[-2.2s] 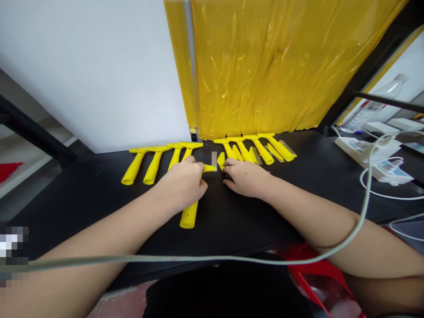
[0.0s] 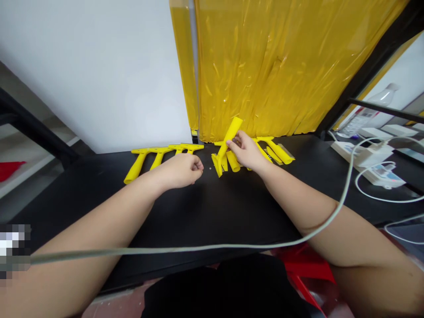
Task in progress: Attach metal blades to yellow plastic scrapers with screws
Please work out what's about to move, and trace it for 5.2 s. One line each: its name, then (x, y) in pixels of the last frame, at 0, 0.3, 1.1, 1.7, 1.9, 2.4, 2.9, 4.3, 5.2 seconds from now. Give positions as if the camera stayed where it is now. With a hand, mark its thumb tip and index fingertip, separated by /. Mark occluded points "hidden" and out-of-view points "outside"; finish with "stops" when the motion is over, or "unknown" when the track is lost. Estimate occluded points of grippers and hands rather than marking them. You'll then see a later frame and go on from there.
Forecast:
yellow plastic scraper: (226, 145) (219, 148) (227, 147) (231, 196) (233, 201) (241, 185) (251, 161) (226, 164) (203, 166)
left hand: (199, 175)/(202, 174) (193, 179)/(199, 176) (194, 183)/(199, 181) (209, 185)/(211, 174) (207, 184)/(208, 181) (197, 180)/(195, 179) (228, 176)/(232, 177) (220, 150)/(223, 156) (208, 156)/(203, 150)
right hand: (226, 141)/(226, 136) (221, 143)/(222, 140) (226, 145)/(225, 140) (230, 146)/(228, 141) (226, 167)/(230, 163) (236, 190)/(235, 175) (246, 161)/(249, 150) (223, 164)/(227, 157) (232, 167)/(230, 162)

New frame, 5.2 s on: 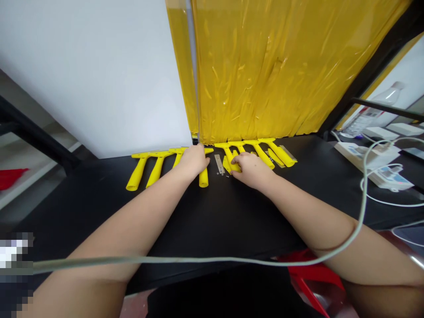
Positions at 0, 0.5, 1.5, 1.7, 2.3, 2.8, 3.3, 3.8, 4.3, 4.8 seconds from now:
yellow plastic scraper: (203, 170) (211, 163) stops
yellow plastic scraper: (188, 164) (188, 164) (188, 164) (185, 170) (185, 170) (178, 170) (172, 170) (171, 165) (198, 204) (202, 199)
yellow plastic scraper: (178, 160) (178, 160) (178, 160) (175, 165) (169, 175) (166, 180) (164, 177) (161, 174) (157, 171) (157, 171)
small purple screwdriver: hidden hidden hidden hidden hidden hidden hidden (251, 133) (232, 165) (229, 169)
left hand: (208, 159)/(203, 153) (210, 154)/(211, 156) (216, 173)/(218, 166) (197, 161)/(197, 158) (190, 165)/(191, 156) (184, 168)/(185, 158) (182, 167)/(178, 163) (180, 166)/(178, 156) (202, 207)/(217, 205) (207, 206)/(219, 206)
right hand: (233, 171)/(231, 165) (233, 172)/(231, 165) (234, 174)/(231, 165) (233, 170)/(232, 162) (223, 175)/(219, 167) (218, 179)/(215, 174) (230, 162)/(228, 153) (247, 136)/(249, 134) (231, 160)/(237, 155) (226, 167)/(233, 160)

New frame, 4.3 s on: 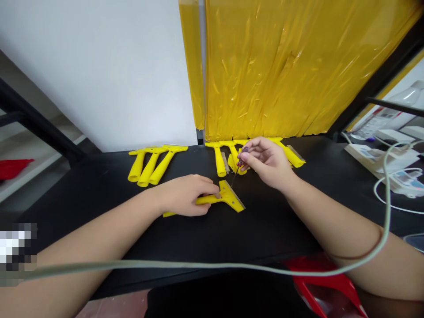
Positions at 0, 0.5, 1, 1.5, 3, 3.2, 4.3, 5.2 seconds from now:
small purple screwdriver: (240, 163) (236, 167) (236, 166) (235, 172) (233, 178) (234, 173) (235, 175) (237, 176)
metal scraper blade: (238, 197) (240, 200) (240, 201) (241, 202) (244, 206) stops
right hand: (240, 156)/(246, 152) (234, 164)/(241, 158) (234, 166)/(242, 159) (230, 172)/(237, 159) (236, 151)/(238, 159) (236, 149)/(236, 162) (237, 152)/(241, 159) (239, 149)/(236, 161)

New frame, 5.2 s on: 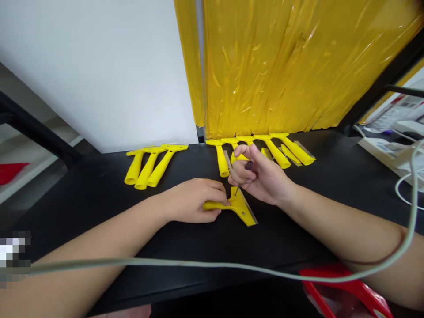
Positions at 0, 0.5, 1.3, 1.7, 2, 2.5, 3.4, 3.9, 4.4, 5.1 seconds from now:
small purple screwdriver: (242, 178) (238, 182) (240, 180) (243, 177) (248, 174) (243, 178) (240, 186) (238, 193) (239, 190) (237, 194)
metal scraper blade: (250, 209) (250, 209) (249, 210) (250, 209) (249, 210) (241, 208) (241, 208) (240, 211) (242, 215) (241, 211)
left hand: (217, 211)/(229, 212) (217, 212)/(230, 212) (218, 211)/(230, 212) (217, 211)/(229, 212) (216, 211)/(226, 213) (217, 207)/(210, 212) (217, 207)/(231, 208) (213, 206)/(227, 210) (213, 207)/(228, 211) (214, 206)/(225, 211)
right hand: (244, 148)/(240, 161) (243, 150)/(243, 161) (245, 150)/(242, 162) (248, 144)/(238, 158) (248, 141)/(237, 160) (247, 154)/(246, 168) (245, 161)/(245, 171) (240, 189)/(244, 184) (241, 180)/(229, 188) (241, 169)/(243, 187)

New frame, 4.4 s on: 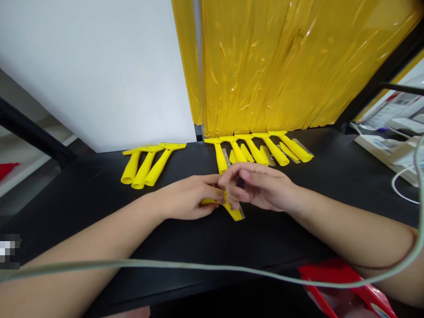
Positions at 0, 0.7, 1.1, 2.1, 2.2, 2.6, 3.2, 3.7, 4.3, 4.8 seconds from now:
small purple screwdriver: (239, 186) (237, 191) (237, 191) (239, 186) (235, 191) (236, 192) (245, 184) (233, 176) stops
metal scraper blade: (242, 213) (240, 209) (241, 209) (240, 211) (239, 209) (240, 210) (242, 213) (239, 204) stops
right hand: (241, 176)/(229, 184) (241, 165)/(243, 183) (241, 163)/(244, 186) (242, 162)/(235, 178) (240, 164)/(239, 180) (242, 165)/(242, 184) (243, 159)/(242, 192) (250, 137)/(254, 166) (246, 141)/(248, 161) (242, 144)/(246, 163)

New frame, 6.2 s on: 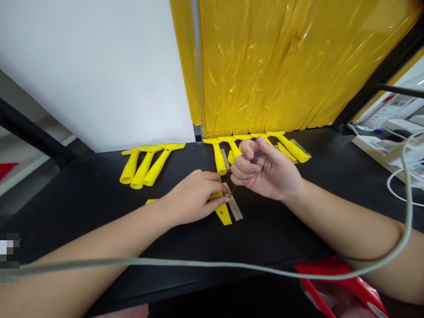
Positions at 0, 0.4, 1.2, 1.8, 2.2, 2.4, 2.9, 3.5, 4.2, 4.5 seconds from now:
small purple screwdriver: (246, 173) (236, 185) (234, 190) (232, 191) (225, 197) (225, 194) (224, 202) (229, 196) (231, 184) (234, 185)
left hand: (227, 197)/(225, 201) (211, 215)/(218, 199) (208, 210)/(211, 207) (208, 210)/(213, 208) (207, 208)/(221, 211) (209, 211)/(215, 208) (208, 209)/(216, 208) (207, 203)/(210, 200) (209, 205)/(218, 203) (210, 204)/(218, 202)
right hand: (254, 131)/(252, 161) (235, 154)/(239, 179) (235, 165)/(236, 190) (233, 169)/(233, 190) (226, 183)/(228, 194) (228, 173)/(227, 187) (228, 192)/(226, 199) (229, 211)/(213, 200) (235, 165)/(228, 170) (235, 160)/(229, 181)

